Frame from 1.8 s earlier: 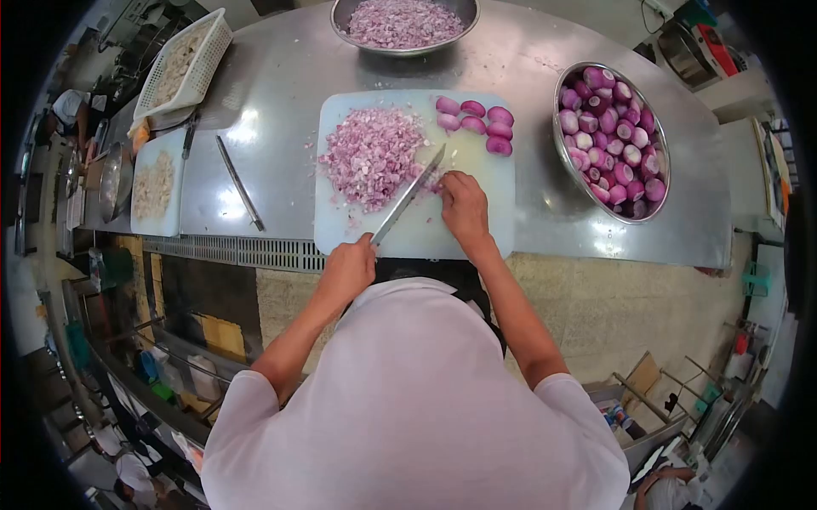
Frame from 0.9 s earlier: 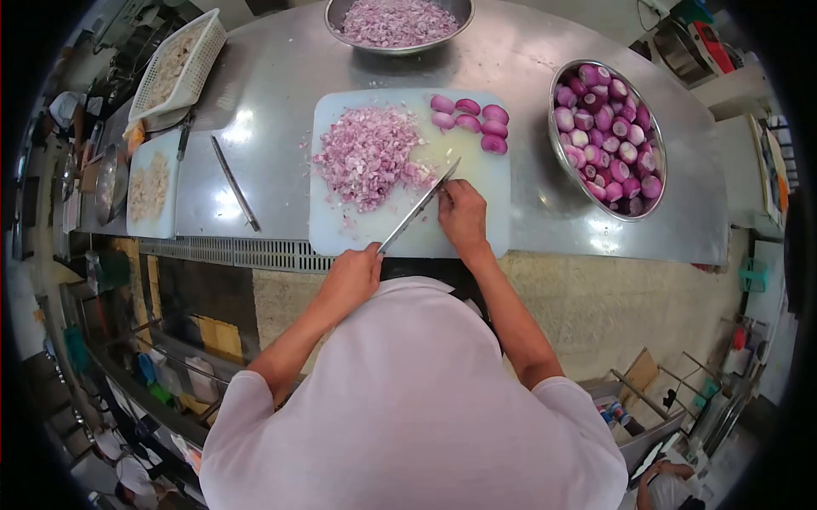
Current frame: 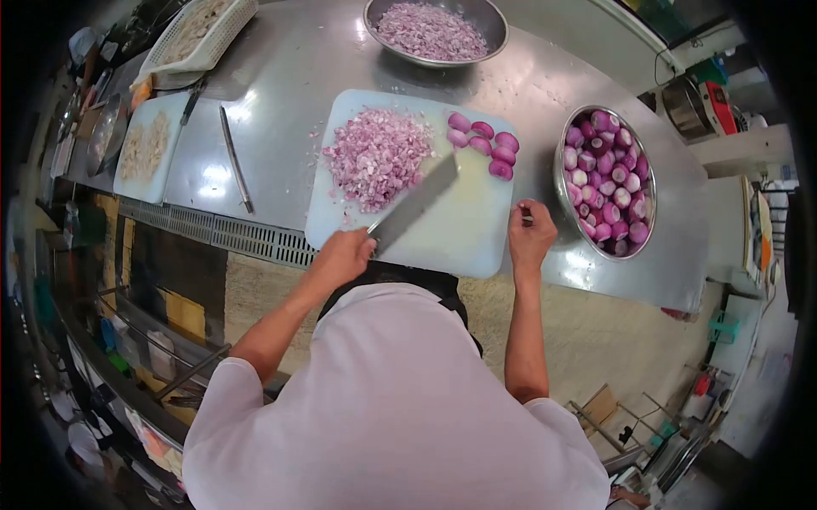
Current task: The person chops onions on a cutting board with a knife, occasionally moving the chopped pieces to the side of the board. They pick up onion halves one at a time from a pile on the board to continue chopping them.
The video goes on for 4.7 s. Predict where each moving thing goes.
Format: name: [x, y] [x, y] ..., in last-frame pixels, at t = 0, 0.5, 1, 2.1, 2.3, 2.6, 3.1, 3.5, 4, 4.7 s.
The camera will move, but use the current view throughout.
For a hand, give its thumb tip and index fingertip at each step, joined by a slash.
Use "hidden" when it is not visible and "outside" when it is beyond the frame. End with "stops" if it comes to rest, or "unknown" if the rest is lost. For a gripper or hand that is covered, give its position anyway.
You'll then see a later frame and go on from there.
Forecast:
steel cleaver knife: [414, 204] [389, 194] [387, 199] [416, 209] [418, 209] [418, 212] [421, 214] [416, 206] [419, 208] [410, 204]
red onion half: [457, 138] [458, 138] [433, 193] [436, 196] [438, 197] [440, 199] [443, 202] [442, 202] [439, 198] [435, 197]
left hand: [372, 240]/[367, 241] [354, 230]/[346, 234] [364, 236]/[359, 237] [375, 249]/[374, 236] [371, 253]/[371, 239] [373, 257]/[373, 244] [373, 256]/[373, 243] [371, 256]/[370, 242] [376, 255]/[373, 246] [367, 253]/[365, 242]
right hand: [521, 204]/[521, 200] [467, 132]/[466, 123] [438, 188]/[438, 180] [446, 201]/[445, 194] [445, 201]/[444, 195] [446, 206]/[447, 200] [448, 201]/[447, 201] [449, 207]/[447, 204] [448, 198]/[445, 194] [446, 200]/[445, 193]

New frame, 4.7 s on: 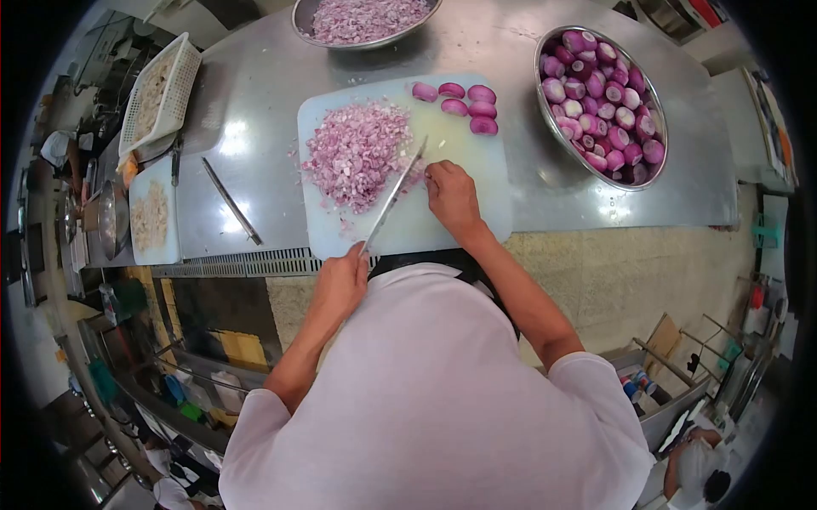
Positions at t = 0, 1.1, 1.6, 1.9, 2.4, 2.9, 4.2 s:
steel cleaver knife: [396, 193] [412, 204] [417, 203] [412, 199] [392, 184] [399, 184] [411, 181]
red onion half: [454, 107] [454, 107] [454, 107] [452, 107] [424, 164] stops
left hand: [367, 253]/[364, 242] [379, 260]/[379, 255] [376, 248]/[373, 247] [380, 252]/[374, 256] [370, 240]/[369, 232] [367, 243]/[367, 231] [376, 238]/[372, 234]
right hand: [433, 176]/[430, 169] [443, 182]/[442, 176] [501, 147]/[500, 142] [461, 99]/[456, 91] [421, 161]/[417, 157] [428, 163]/[422, 155] [431, 167]/[429, 162]

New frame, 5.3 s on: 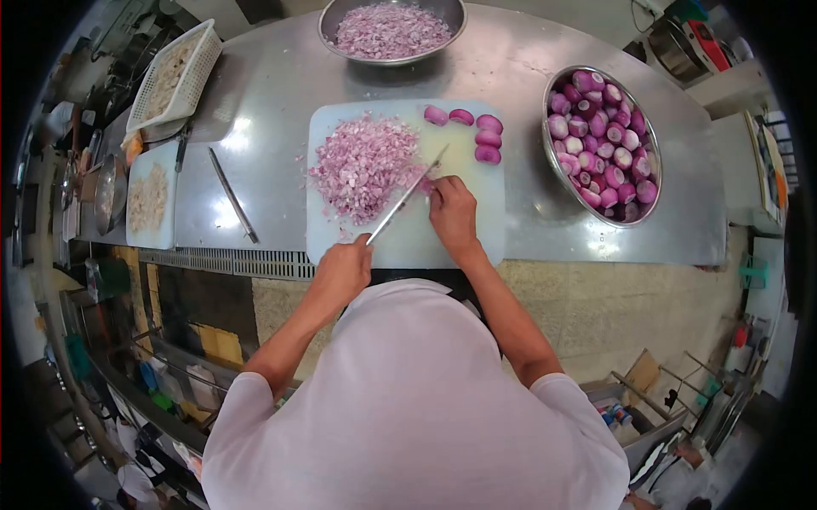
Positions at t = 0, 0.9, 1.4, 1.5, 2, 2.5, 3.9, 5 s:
steel cleaver knife: [407, 194] [404, 196] [410, 206] [412, 208] [413, 210] [388, 189] [409, 197] [418, 192]
red onion half: [435, 115] [435, 115] [435, 115] [435, 115] [435, 115] [435, 115] [421, 198] [423, 198]
left hand: [368, 247]/[369, 238] [368, 247]/[366, 242] [372, 257]/[370, 250] [375, 259]/[373, 252] [374, 255]/[371, 252] [363, 235]/[355, 241] [385, 244]/[385, 238] [390, 242]/[386, 245]
right hand: [438, 190]/[435, 183] [441, 190]/[438, 186] [443, 192]/[440, 188] [440, 191]/[438, 189] [446, 193]/[444, 190] [497, 159]/[497, 153] [430, 196]/[424, 190] [432, 197]/[430, 191]

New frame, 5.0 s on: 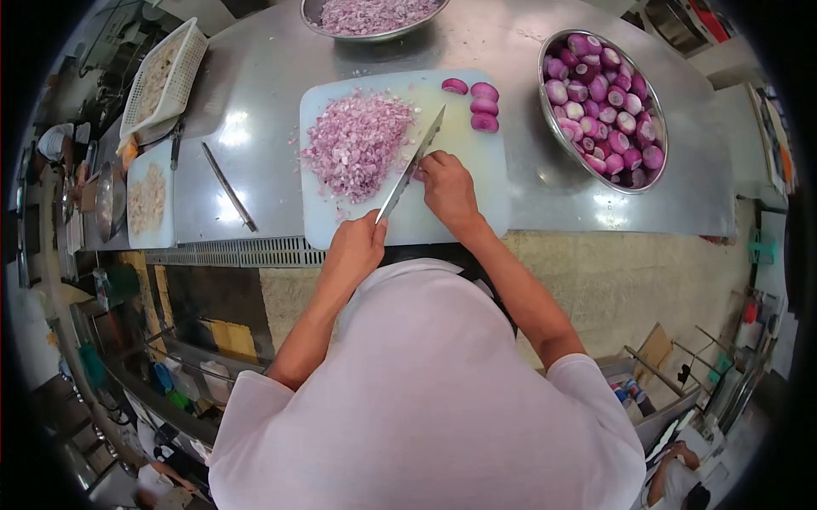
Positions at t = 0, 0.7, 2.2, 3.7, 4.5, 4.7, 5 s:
steel cleaver knife: [412, 164] [421, 159] [424, 154] [430, 161] [443, 197] [383, 165] [408, 185]
left hand: [387, 218]/[383, 221] [391, 213]/[388, 213] [398, 202]/[389, 211] [408, 213]/[399, 221] [404, 240]/[400, 242] [364, 221]/[360, 223] [376, 232]/[371, 236]
right hand: [429, 169]/[426, 163] [431, 173]/[428, 170] [433, 169]/[428, 164] [435, 178]/[433, 175] [509, 158]/[510, 152] [504, 137]/[504, 127] [481, 126]/[481, 115]

